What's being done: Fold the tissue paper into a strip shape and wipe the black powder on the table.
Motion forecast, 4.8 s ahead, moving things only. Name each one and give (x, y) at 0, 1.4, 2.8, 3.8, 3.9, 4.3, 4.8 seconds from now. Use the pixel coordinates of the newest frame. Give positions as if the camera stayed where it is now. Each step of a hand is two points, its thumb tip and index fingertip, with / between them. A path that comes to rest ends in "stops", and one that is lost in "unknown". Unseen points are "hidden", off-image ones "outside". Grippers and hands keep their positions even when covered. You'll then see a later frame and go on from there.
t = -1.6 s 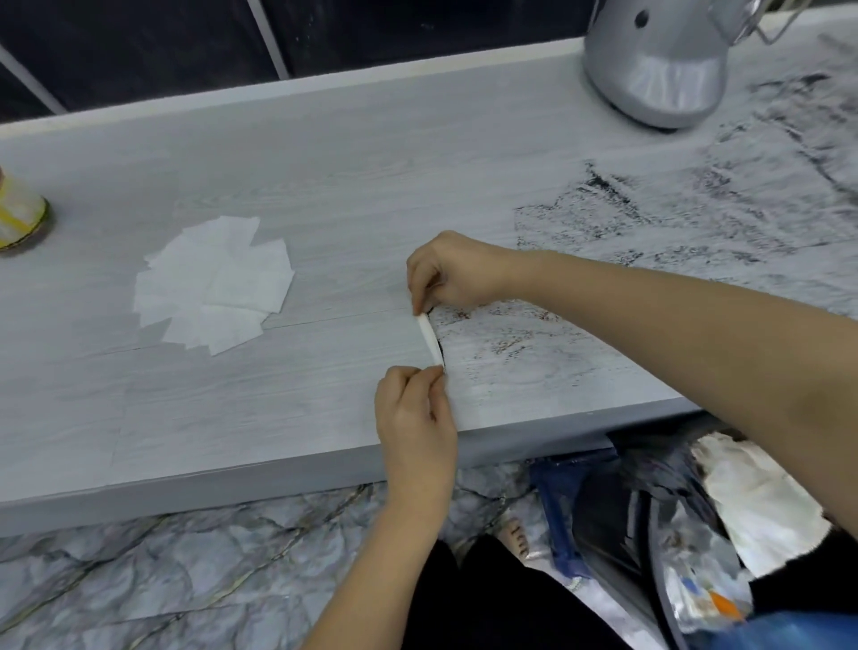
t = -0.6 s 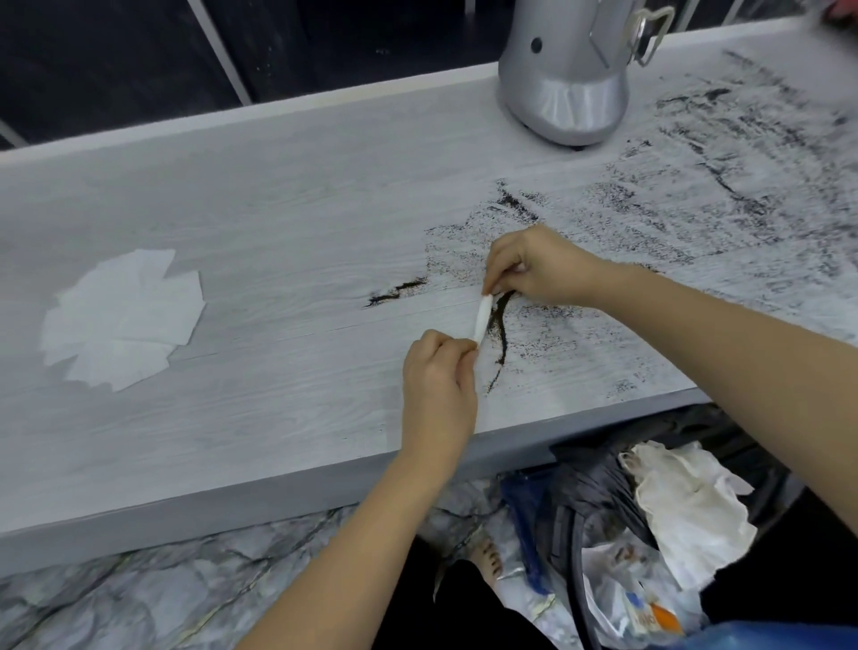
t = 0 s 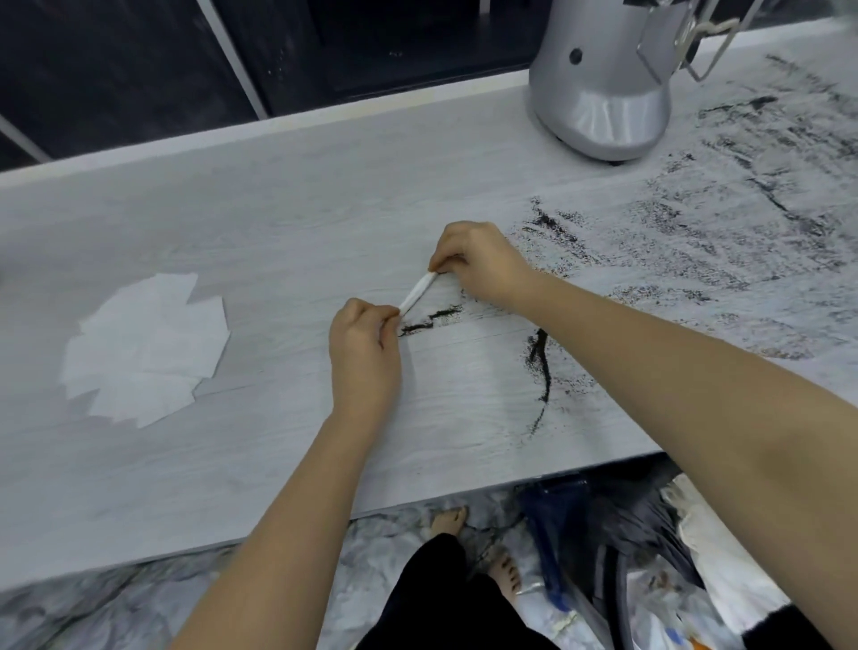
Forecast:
folded white tissue strip: (418, 291) (557, 182) (522, 205) (510, 248) (513, 266) (533, 313) (621, 171)
left hand: (389, 320)/(399, 313) (524, 175)/(530, 177) (491, 196)/(498, 196) (476, 246)/(484, 246) (476, 264)/(484, 265) (493, 303)/(504, 306) (585, 170)/(593, 173)
right hand: (445, 268)/(434, 271) (598, 183)/(583, 180) (565, 213)/(552, 212) (549, 248)/(542, 247) (552, 266)/(546, 264) (588, 322)/(570, 316) (667, 170)/(655, 170)

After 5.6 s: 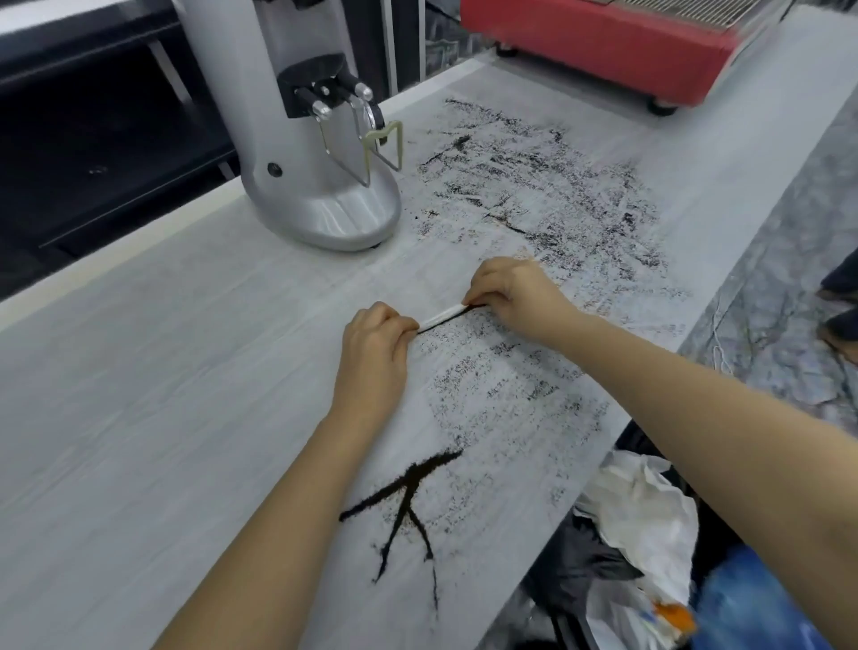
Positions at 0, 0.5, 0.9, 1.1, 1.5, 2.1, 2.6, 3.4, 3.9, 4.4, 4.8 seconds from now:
folded white tissue strip: (441, 318) (495, 414) (510, 401) (480, 317) (455, 259) (496, 331) (574, 396) (578, 327) (554, 259) (620, 287) (550, 250)
left hand: (409, 331)/(415, 329) (457, 440)/(466, 430) (474, 425)/(485, 419) (445, 334)/(450, 325) (425, 264)/(431, 260) (470, 347)/(475, 340) (548, 426)/(555, 417) (562, 355)/(566, 349) (548, 287)/(548, 280) (624, 310)/(614, 307) (542, 272)/(545, 264)
right hand: (479, 299)/(467, 302) (540, 383)/(524, 394) (549, 372)/(537, 380) (521, 300)/(509, 305) (494, 245)/(480, 252) (536, 308)/(520, 314) (606, 357)/(595, 373) (596, 291)/(588, 304) (563, 237)/(557, 243) (625, 258)/(624, 266) (559, 227)/(553, 233)

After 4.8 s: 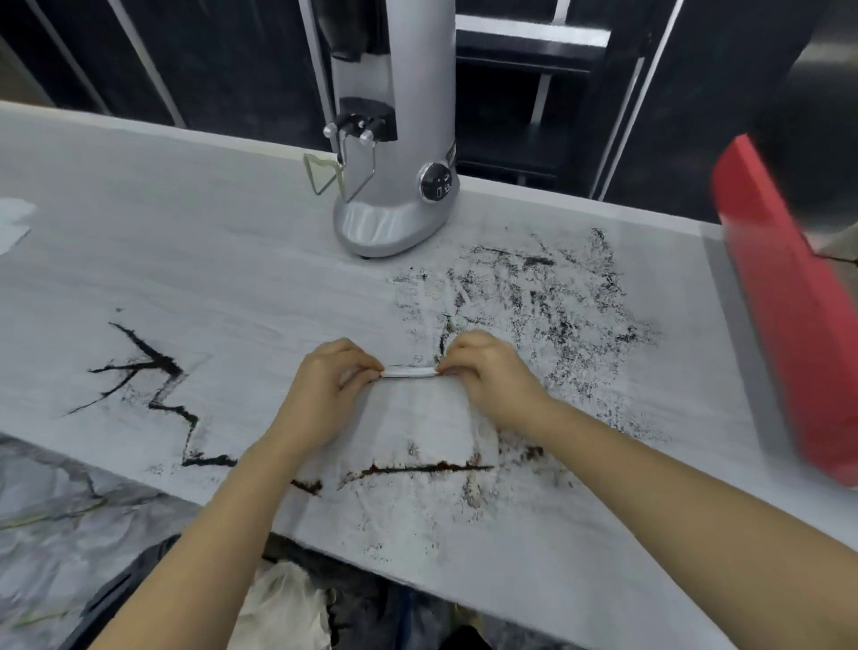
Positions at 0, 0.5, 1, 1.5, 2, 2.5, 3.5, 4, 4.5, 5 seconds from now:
folded white tissue strip: (409, 371) (412, 254) (420, 267) (464, 355) (459, 319) (468, 274) (443, 254) (435, 239) (510, 244) (499, 222)
left hand: (372, 372)/(383, 370) (381, 264)/(387, 260) (390, 274)/(397, 273) (429, 364)/(436, 356) (427, 321)/(434, 318) (437, 271)/(442, 272) (416, 270)/(421, 264) (420, 259)/(422, 255) (483, 266)/(491, 263) (474, 236)/(480, 233)
right hand: (450, 371)/(438, 369) (447, 247)/(436, 246) (450, 258)/(441, 256) (500, 353)/(490, 348) (497, 319)/(487, 315) (506, 274)/(494, 274) (469, 245)/(461, 241) (452, 224)/(472, 200) (531, 233)/(547, 214) (519, 212)/(537, 192)

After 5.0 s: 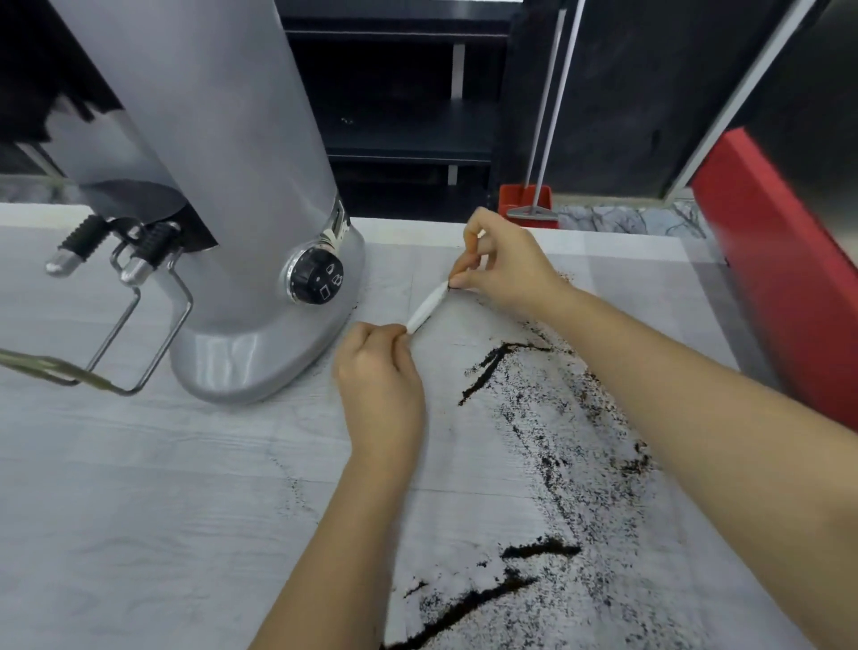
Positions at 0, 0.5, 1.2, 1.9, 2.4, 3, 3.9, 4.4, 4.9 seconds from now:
folded white tissue strip: (428, 308) (442, 270) (546, 366) (585, 259) (584, 320) (593, 476) (756, 458) (575, 414) (829, 641)
left hand: (395, 339)/(404, 331) (413, 297)/(423, 292) (494, 365)/(506, 363) (548, 247)/(556, 247) (546, 306)/(553, 307) (552, 449)/(563, 443) (750, 419)/(756, 418) (568, 374)/(578, 372) (811, 574)/(817, 568)
right hand: (455, 284)/(475, 255) (469, 252)/(482, 223) (593, 370)/(617, 358) (629, 273)/(617, 264) (633, 332)/(618, 328) (655, 533)/(631, 505) (770, 521)/(757, 503) (597, 495)/(581, 468) outside

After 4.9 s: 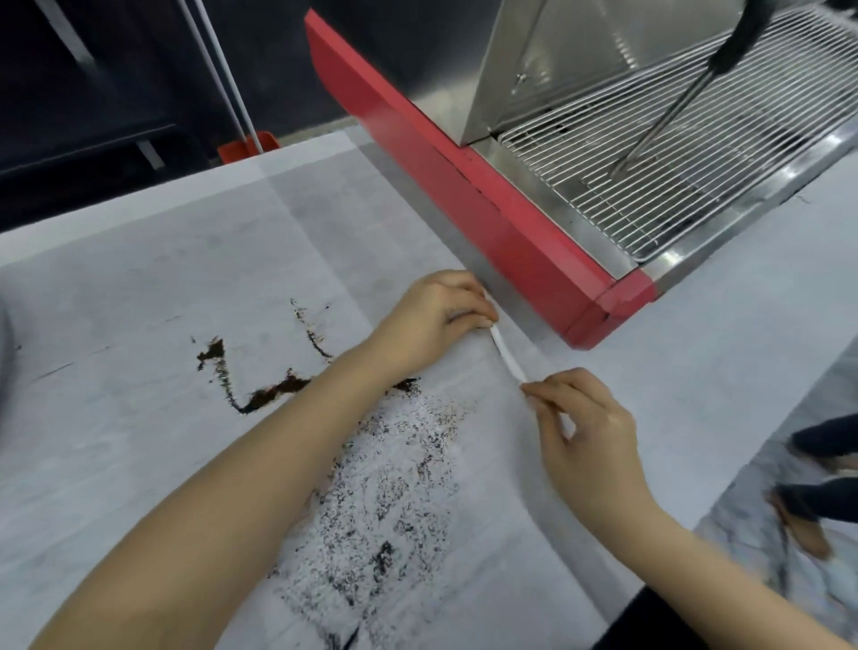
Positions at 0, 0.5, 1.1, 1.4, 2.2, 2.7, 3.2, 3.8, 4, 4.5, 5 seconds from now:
folded white tissue strip: (507, 355) (453, 336) (335, 378) (541, 390) (329, 458) (249, 402) (286, 281) (253, 432) (259, 476) (187, 409) (263, 533)
left hand: (487, 323)/(490, 318) (439, 306)/(443, 303) (312, 345)/(322, 339) (512, 358)/(517, 351) (307, 425)/(316, 416) (197, 398)/(205, 388) (244, 279)/(252, 273) (196, 446)/(205, 435) (201, 502)/(210, 489) (132, 441)/(141, 429) (208, 586)/(213, 566)
right hand: (545, 398)/(530, 391) (482, 392)/(466, 379) (376, 426)/(354, 417) (583, 432)/(568, 427) (403, 512)/(370, 518) (314, 400)/(296, 404) (343, 282)/(327, 287) (320, 412)/(301, 422) (320, 446)/(303, 455) (251, 367)/(234, 383) (324, 482)/(307, 498)

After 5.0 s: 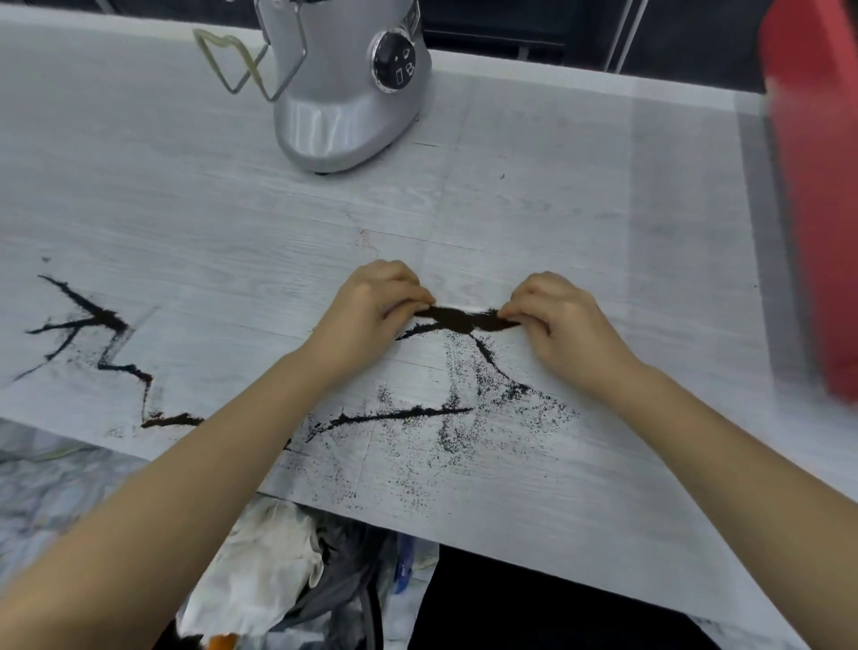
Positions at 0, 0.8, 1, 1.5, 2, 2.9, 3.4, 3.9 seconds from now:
folded white tissue strip: (466, 308) (457, 333) (415, 244) (382, 225) (476, 292) (461, 355) (323, 352) (577, 408)
left hand: (424, 306)/(432, 300) (414, 332)/(421, 328) (370, 245)/(377, 242) (341, 225)/(349, 223) (429, 286)/(439, 283) (451, 323)/(462, 319) (307, 317)/(317, 311) (579, 364)/(586, 365)
right hand: (520, 314)/(502, 314) (512, 336)/(494, 334) (470, 244)/(452, 249) (432, 219)/(417, 224) (543, 306)/(517, 299) (484, 416)/(462, 404) (355, 391)/(334, 391) (578, 465)/(564, 453)

